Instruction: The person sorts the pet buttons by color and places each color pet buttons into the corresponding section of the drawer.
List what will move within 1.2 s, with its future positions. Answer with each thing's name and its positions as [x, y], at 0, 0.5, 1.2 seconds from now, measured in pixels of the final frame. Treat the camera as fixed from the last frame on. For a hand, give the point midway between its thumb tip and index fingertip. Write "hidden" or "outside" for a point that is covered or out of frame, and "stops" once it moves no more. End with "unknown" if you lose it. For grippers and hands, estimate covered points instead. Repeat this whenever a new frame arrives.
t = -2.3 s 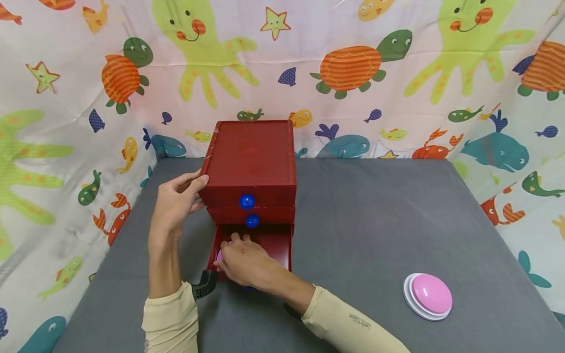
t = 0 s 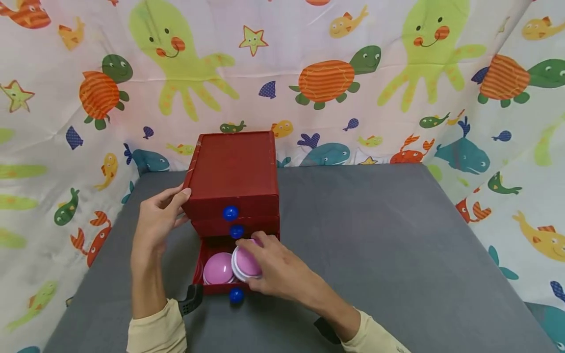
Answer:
pink dome button with white base: [247, 263] [251, 266] [259, 267]
right hand: [246, 263] [248, 268] [232, 304]

